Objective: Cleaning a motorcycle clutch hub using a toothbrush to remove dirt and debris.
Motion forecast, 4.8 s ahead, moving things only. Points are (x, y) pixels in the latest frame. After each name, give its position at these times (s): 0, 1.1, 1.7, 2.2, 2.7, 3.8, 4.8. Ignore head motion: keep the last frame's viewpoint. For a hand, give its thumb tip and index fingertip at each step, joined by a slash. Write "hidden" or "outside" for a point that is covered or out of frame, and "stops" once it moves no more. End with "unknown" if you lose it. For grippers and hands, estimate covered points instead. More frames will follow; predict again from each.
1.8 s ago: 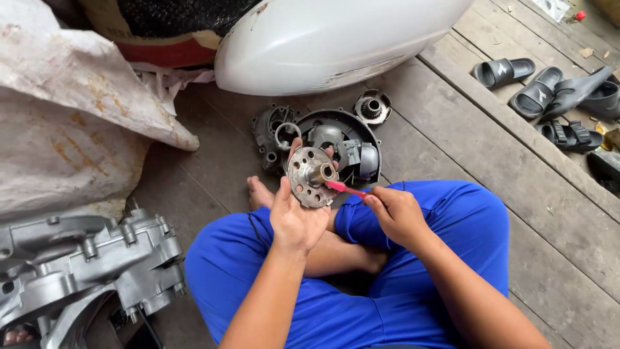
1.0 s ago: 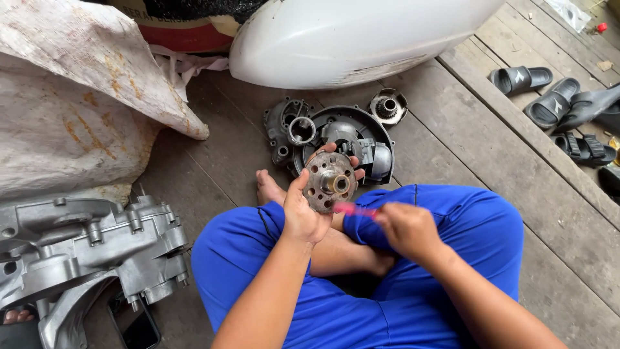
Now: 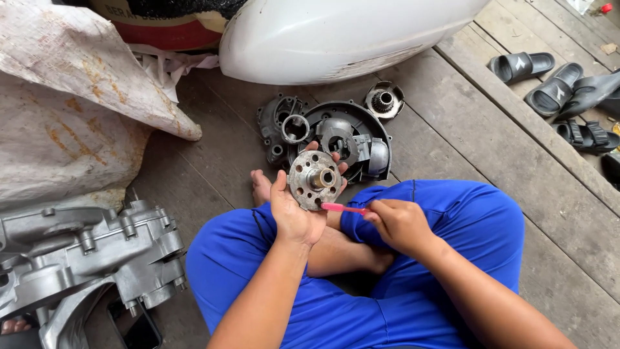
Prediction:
round perforated metal clutch hub: (315, 179) (322, 182) (323, 185) (368, 190) (381, 196) (316, 186) (319, 183)
pink toothbrush: (350, 209) (366, 195) (396, 196) (418, 169) (429, 170) (354, 195) (368, 194)
left hand: (277, 169)/(314, 144) (285, 162)/(322, 148) (293, 167)/(305, 175) (406, 251)/(409, 205) unknown
right hand: (365, 213)/(372, 216) (379, 202)/(381, 197) (376, 222)/(375, 204) (400, 195)/(402, 208) (410, 194)/(420, 209) (373, 207)/(366, 191) (380, 202)/(374, 199)

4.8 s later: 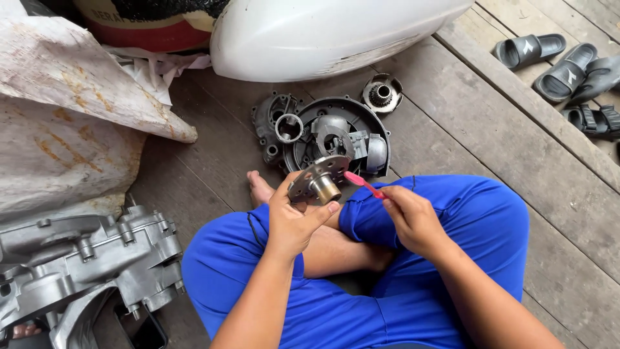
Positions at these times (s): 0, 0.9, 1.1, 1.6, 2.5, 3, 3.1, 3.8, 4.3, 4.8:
round perforated metal clutch hub: (320, 180) (325, 184) (322, 186) (316, 183) (316, 179) (335, 189) (320, 180) (323, 181) (326, 180) (330, 181)
pink toothbrush: (370, 189) (363, 206) (367, 207) (364, 194) (356, 189) (351, 187) (357, 188) (360, 193) (358, 188) (352, 183)
left hand: (343, 205)/(320, 179) (339, 208)/(319, 177) (336, 207)/(316, 178) (338, 203)/(318, 177) (340, 193)/(321, 177) (348, 201)/(331, 179) (334, 197)/(320, 170) (335, 197)/(321, 172) (337, 196)/(322, 171) (337, 194)/(319, 166)
right hand: (383, 198)/(376, 194) (378, 210)/(370, 209) (379, 208)/(370, 207) (379, 202)/(374, 196) (373, 198)/(370, 196) (371, 197)/(365, 190) (373, 202)/(368, 191) (376, 209)/(373, 199) (374, 207)/(371, 196) (369, 205)/(366, 192)

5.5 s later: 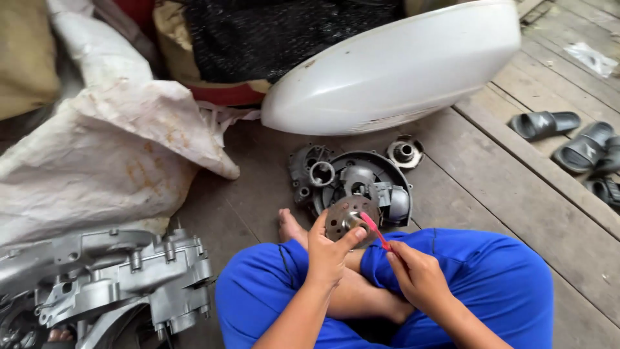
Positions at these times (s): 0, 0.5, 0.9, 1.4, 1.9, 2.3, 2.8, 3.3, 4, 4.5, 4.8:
round perforated metal clutch hub: (353, 221) (342, 222) (350, 225) (345, 227) (342, 227) (349, 231) (342, 225) (335, 222) (332, 223) (331, 223) (329, 219)
pink toothbrush: (377, 234) (371, 233) (377, 237) (371, 235) (373, 225) (376, 228) (371, 234) (364, 250) (370, 235) (371, 239) (367, 241)
left hand: (362, 239)/(351, 213) (341, 231)/(334, 216) (360, 239)/(342, 216) (354, 238)/(340, 214) (348, 231)/(335, 215) (354, 234)/(342, 214) (351, 235)/(330, 216) (340, 231)/(323, 209) (345, 225)/(323, 209) (336, 225)/(324, 207) (335, 223)/(320, 203)
right hand: (389, 259)/(386, 246) (385, 255)/(382, 243) (391, 259)/(387, 248) (384, 256)/(380, 246) (387, 250)/(383, 240) (389, 251)/(386, 241) (384, 258)/(381, 250) (379, 267)/(377, 257) (380, 259)/(377, 253) (383, 265)/(381, 253) (385, 259)/(384, 247)

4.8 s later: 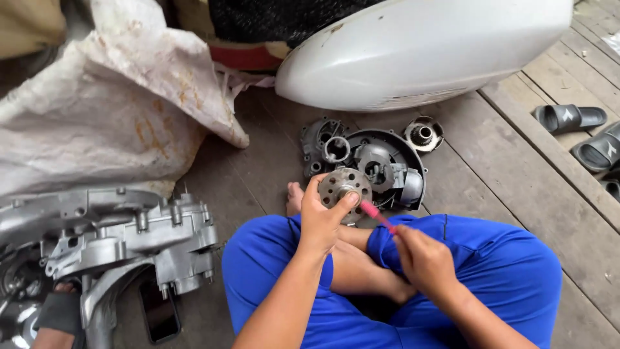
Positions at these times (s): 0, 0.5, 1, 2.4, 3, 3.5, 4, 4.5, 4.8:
round perforated metal clutch hub: (345, 195) (342, 194) (346, 195) (347, 201) (345, 201) (347, 203) (350, 202) (357, 211) (351, 207)
pink toothbrush: (382, 220) (373, 230) (373, 235) (373, 239) (394, 207) (391, 208) (401, 207) (381, 225) (384, 227)
left hand: (351, 199)/(337, 178) (352, 199)/(337, 176) (357, 200)/(343, 177) (363, 203)/(345, 184) (363, 204)/(344, 185) (367, 210)/(346, 180) (368, 213)/(346, 168) (370, 218)/(358, 180) (366, 206)/(351, 173)
right hand: (398, 240)/(398, 228) (397, 237)/(395, 226) (397, 238)/(393, 227) (398, 238)/(397, 234) (405, 228)/(403, 224) (407, 226)/(405, 221) (420, 220)/(416, 216) (418, 192)/(427, 196) (414, 193)/(421, 195)

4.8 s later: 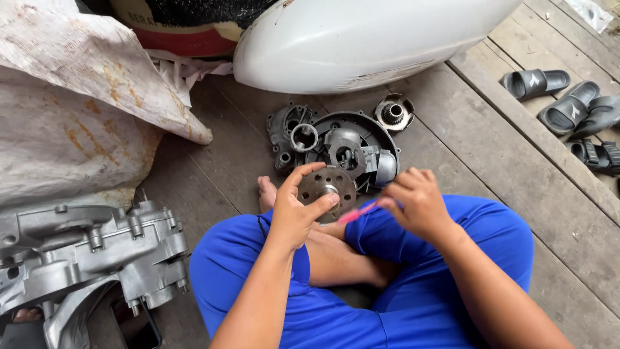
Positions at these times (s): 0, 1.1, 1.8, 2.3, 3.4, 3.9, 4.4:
round perforated metal clutch hub: (327, 194) (329, 179) stops
pink toothbrush: (363, 210) (368, 190) (377, 179) (376, 184) (378, 183) (381, 170) (374, 175)
left hand: (343, 192)/(326, 156) (342, 181)/(329, 175) (347, 188)/(331, 176) (351, 188)/(336, 178) (346, 187)/(335, 175) stops
right hand: (392, 173)/(400, 174) (385, 186)/(395, 184) (392, 182)/(398, 181) (390, 179)/(395, 178) (387, 188)/(393, 190) (392, 179)/(397, 182) (384, 188)/(394, 189)

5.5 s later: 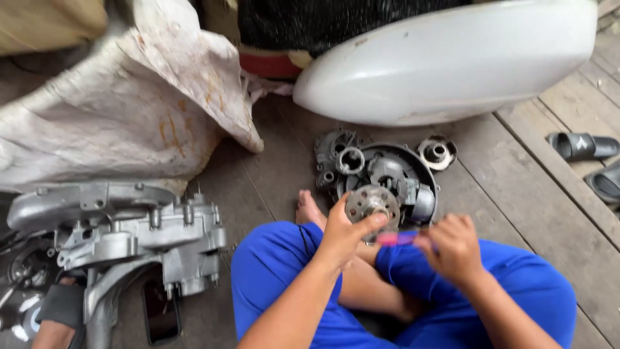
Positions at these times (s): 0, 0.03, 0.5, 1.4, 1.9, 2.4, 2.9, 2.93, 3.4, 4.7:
pink toothbrush: (402, 238) (398, 246) (406, 237) (403, 232) (407, 224) (401, 229) (401, 232) (409, 221) (403, 237) (409, 223)

